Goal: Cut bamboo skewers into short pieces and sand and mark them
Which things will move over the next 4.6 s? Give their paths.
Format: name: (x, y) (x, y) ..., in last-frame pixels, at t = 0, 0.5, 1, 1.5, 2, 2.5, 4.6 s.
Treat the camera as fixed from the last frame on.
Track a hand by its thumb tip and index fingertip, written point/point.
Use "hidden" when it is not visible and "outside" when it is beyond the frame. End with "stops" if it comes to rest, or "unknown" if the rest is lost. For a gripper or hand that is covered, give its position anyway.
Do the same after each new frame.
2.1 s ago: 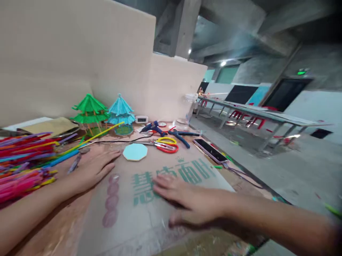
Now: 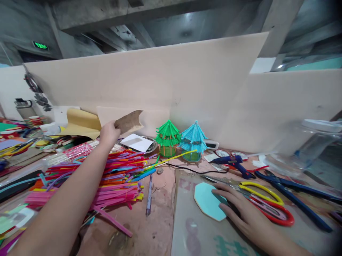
brown sandpaper sheet: (129, 122) (137, 140) (128, 120) (128, 125) (152, 169) stops
white paper sheet: (137, 142) (137, 142) (135, 119) (137, 125) (146, 147) stops
left hand: (123, 127)/(120, 126) (131, 136)/(129, 135) (121, 121)/(119, 120) (123, 124)/(121, 123) (131, 137)/(128, 134) (132, 156)/(125, 161) (227, 231)/(240, 210)
right hand: (220, 204)/(212, 192) (220, 206)/(212, 193) (220, 205)/(212, 193) (220, 205)/(211, 193) (220, 205)/(212, 191) (219, 204)/(211, 192) outside

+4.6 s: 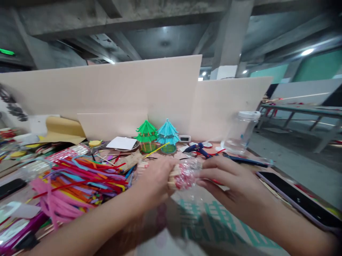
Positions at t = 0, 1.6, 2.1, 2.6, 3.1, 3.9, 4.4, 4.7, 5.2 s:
plastic pack of bamboo sticks: (174, 174) (177, 183) (175, 182) (174, 180) (170, 180) stops
long bamboo stick: hidden hidden hidden (126, 147) (151, 172) (152, 180) (152, 175) (149, 180) (127, 174)
medium bamboo stick: hidden hidden hidden (130, 127) (155, 147) (154, 156) (156, 155) (158, 158) (146, 161)
left hand: (175, 184)/(182, 169) (151, 173)/(159, 163) unknown

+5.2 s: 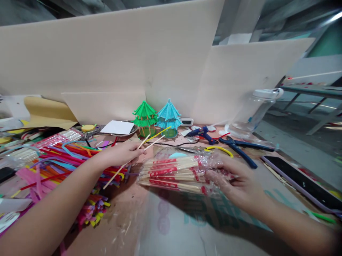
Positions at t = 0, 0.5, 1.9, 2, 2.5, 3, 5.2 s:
brown sandpaper sheet: (145, 151) (145, 151) (145, 151) (145, 151) (139, 138) hidden hidden
plastic pack of bamboo sticks: (176, 174) (178, 175) (175, 176) (175, 176) (175, 176) (175, 177) (177, 203)
medium bamboo stick: (147, 148) (148, 144) (137, 155) (137, 155) hidden hidden (152, 118)
left hand: (144, 151)/(141, 156) (149, 147)/(147, 150) (132, 155)/(134, 151) (130, 154)/(128, 153) (139, 155)/(135, 153) unknown
right hand: (205, 168)/(206, 176) (206, 169)/(206, 174) (204, 172)/(203, 176) (204, 173)/(202, 176) (204, 174)/(200, 175) (203, 173)/(200, 177) (213, 191)/(216, 194)

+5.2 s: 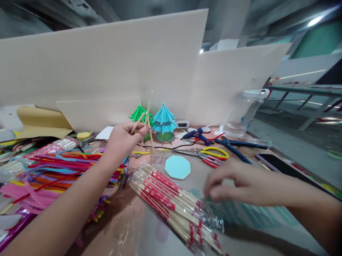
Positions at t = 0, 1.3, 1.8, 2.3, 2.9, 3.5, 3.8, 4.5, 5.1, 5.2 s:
medium bamboo stick: (146, 122) hidden (118, 228) (120, 193) (186, 154) (170, 167) (169, 164) (169, 167) (184, 158) (181, 153)
short bamboo stick: (138, 124) outside (95, 249) (106, 240) (222, 181) (210, 200) (208, 196) (204, 182) (203, 182) (205, 176)
right hand: (207, 192)/(212, 195) (187, 200)/(185, 196) unknown

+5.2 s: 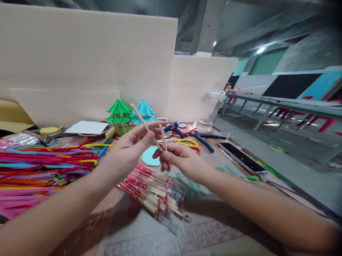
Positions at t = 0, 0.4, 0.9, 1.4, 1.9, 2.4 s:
plastic pack of bamboo sticks: (152, 192) (152, 192) (152, 186) (150, 167) (146, 161) (145, 158)
medium bamboo stick: (147, 128) (175, 137) (170, 165) hidden hidden hidden
short bamboo stick: (165, 144) (178, 164) (193, 184) stops
left hand: (156, 130)/(162, 125) (144, 175)/(154, 160) (137, 189)/(144, 171) (138, 175)/(137, 162) (137, 169)/(135, 157) (134, 168)/(132, 155)
right hand: (158, 152)/(155, 160) (182, 146)/(184, 153) unknown

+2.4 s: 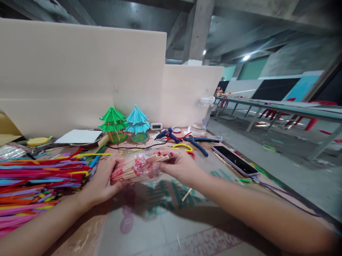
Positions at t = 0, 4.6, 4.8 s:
bunch of red-wrapped bamboo sticks: (160, 157) (178, 146) (169, 155)
right hand: (149, 165)/(146, 165) (176, 112)/(173, 113) (167, 123)/(163, 123)

